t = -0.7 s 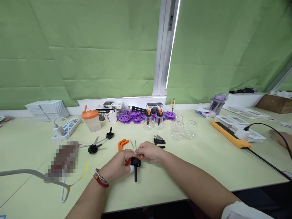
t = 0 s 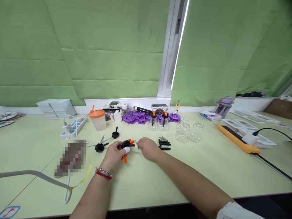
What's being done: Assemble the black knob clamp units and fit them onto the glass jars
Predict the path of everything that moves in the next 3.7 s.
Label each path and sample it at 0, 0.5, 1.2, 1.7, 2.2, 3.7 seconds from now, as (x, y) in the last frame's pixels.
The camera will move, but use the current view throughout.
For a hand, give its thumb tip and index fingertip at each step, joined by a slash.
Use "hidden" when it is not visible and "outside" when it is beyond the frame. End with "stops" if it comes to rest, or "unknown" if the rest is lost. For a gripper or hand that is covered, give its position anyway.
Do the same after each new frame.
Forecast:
black sprayer head with metal spout: (126, 145) (147, 129) (145, 134) (106, 127) hidden (113, 133)
orange trigger lever: (125, 158) (120, 148) (129, 145) stops
black sprayer head with metal spout: (165, 115) (165, 115) (165, 115) (165, 115) (165, 115) (129, 146)
orange trigger lever: (166, 114) (166, 114) (166, 114) (166, 114) (166, 114) (139, 146)
clear glass jar: (164, 125) (164, 125) (164, 125) (164, 125) (164, 125) (128, 175)
black pump tube: (164, 123) (164, 123) (164, 123) (164, 123) hidden (127, 170)
left hand: (130, 148)/(127, 146) (124, 143)/(123, 144) (137, 144)/(139, 139) (105, 134)/(104, 133) (110, 139)/(110, 137) (137, 148)/(140, 147)
right hand: (140, 146)/(139, 149) (148, 131)/(148, 130) (149, 135)/(147, 134) (147, 137)/(146, 133) (159, 125)/(160, 120) (157, 136)/(157, 147)

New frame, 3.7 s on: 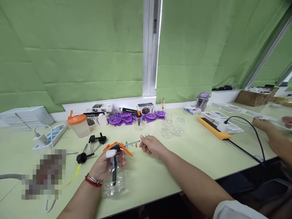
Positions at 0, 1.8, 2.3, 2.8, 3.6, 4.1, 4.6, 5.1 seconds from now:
black sprayer head with metal spout: (115, 150) (118, 153) (115, 151) (116, 152) (109, 150) stops
orange trigger lever: (125, 149) (127, 153) (126, 152) (127, 153) (120, 146) stops
clear glass jar: (114, 181) (117, 180) (115, 179) (115, 179) (113, 173) (113, 171) (112, 173) (113, 174)
black pump tube: (114, 175) (117, 177) (115, 174) (114, 174) (112, 168) stops
small brass nozzle: (141, 141) (139, 147) (136, 145) stops
left hand: (118, 152)/(123, 151) (123, 151)/(126, 149) (120, 150)/(123, 149) (120, 150)/(123, 148) (111, 147)/(115, 144) (107, 146)/(112, 143) (109, 145)/(113, 143) (110, 145)/(114, 143)
right hand: (140, 137)/(141, 147) (137, 141)/(140, 148) (137, 142)/(138, 146) (136, 145)/(138, 146) (137, 150)/(137, 151) (139, 149)/(137, 148) (152, 146)/(149, 145) (151, 143)/(151, 142)

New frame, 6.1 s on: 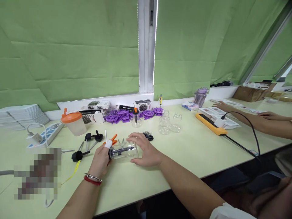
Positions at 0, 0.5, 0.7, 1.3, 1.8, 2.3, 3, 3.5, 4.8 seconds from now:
black sprayer head with metal spout: (110, 153) (113, 152) (110, 152) (112, 153) (109, 154) (103, 149) (108, 150) hidden (126, 149)
orange trigger lever: (114, 137) (115, 137) (113, 136) (116, 138) (115, 138) (103, 135) (110, 135) hidden (128, 164)
clear glass jar: (127, 150) (130, 148) (128, 148) (129, 151) (127, 149) (147, 129) (167, 128) stops
black pump tube: (127, 149) (128, 148) (127, 147) (128, 151) (122, 150) (119, 141) (124, 144) hidden (139, 150)
left hand: (115, 141)/(114, 149) (113, 140)/(113, 149) (112, 140)/(114, 147) (114, 140)/(114, 148) (112, 141)/(111, 150) (105, 140)/(104, 149) (108, 140)/(108, 148) unknown
right hand: (132, 160)/(128, 138) (136, 143)/(132, 134) (133, 157)/(130, 135) (133, 149)/(131, 139) (135, 148)/(126, 149) (154, 136)/(152, 125) (164, 135)/(173, 126) (146, 145)/(144, 133) (137, 154)/(133, 152)

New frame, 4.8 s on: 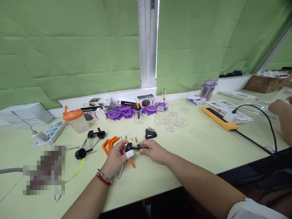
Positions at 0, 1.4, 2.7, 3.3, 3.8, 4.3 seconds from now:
black sprayer head with metal spout: (128, 147) (125, 147) (123, 147) (124, 147) (123, 148) (121, 147)
black pump tube: (142, 148) (136, 144) stops
left hand: (134, 152)/(130, 143) (131, 148)/(127, 149) (130, 148)/(125, 150) (130, 147)/(125, 150) (129, 147)/(125, 149) (126, 147)/(122, 149)
right hand: (140, 152)/(136, 149) (135, 147)/(134, 143) (133, 147)/(133, 140) (133, 147)/(133, 144) stops

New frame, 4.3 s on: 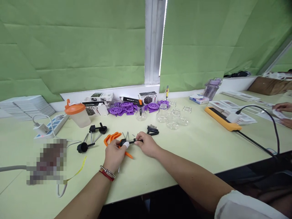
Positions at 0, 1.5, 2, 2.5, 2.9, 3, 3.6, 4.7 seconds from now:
orange trigger lever: (129, 155) (134, 158) hidden hidden hidden hidden (130, 151) (130, 151)
black pump tube: (138, 141) (152, 139) (152, 138) stops
small metal spring: (132, 142) (146, 141) (147, 140) (145, 140) (144, 137) (145, 133) (149, 121) (151, 122)
left hand: (128, 143)/(124, 145) (128, 146)/(121, 144) (142, 141)/(144, 146) (139, 140)/(140, 146) (139, 138)/(141, 141) (138, 136)/(142, 138) stops
right hand: (136, 143)/(136, 141) (151, 140)/(153, 139) (151, 141)/(152, 140) (147, 138)/(147, 138) (145, 139)/(144, 138) (146, 135)/(144, 132) (147, 122)/(148, 121) (150, 122)/(151, 120)

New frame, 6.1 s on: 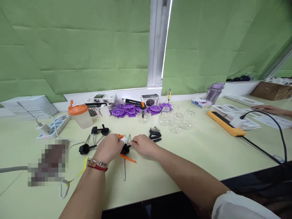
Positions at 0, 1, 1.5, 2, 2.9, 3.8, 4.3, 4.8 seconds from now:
black sprayer head with metal spout: (125, 148) (124, 159) (126, 160) (127, 162) (129, 167) (127, 163) (127, 164) (128, 156)
orange trigger lever: (129, 159) (115, 166) (117, 166) (121, 167) (130, 170) (127, 162) (126, 162) (124, 155)
left hand: (125, 138)/(120, 147) (123, 163)/(131, 158) (124, 166)/(130, 160) unknown
right hand: (130, 144)/(133, 149) (134, 151)/(134, 152) (143, 152)/(136, 147) (135, 147)/(135, 148) (130, 131)/(130, 133) (144, 125)/(141, 125) (127, 135)/(125, 138) (130, 141)/(127, 146)

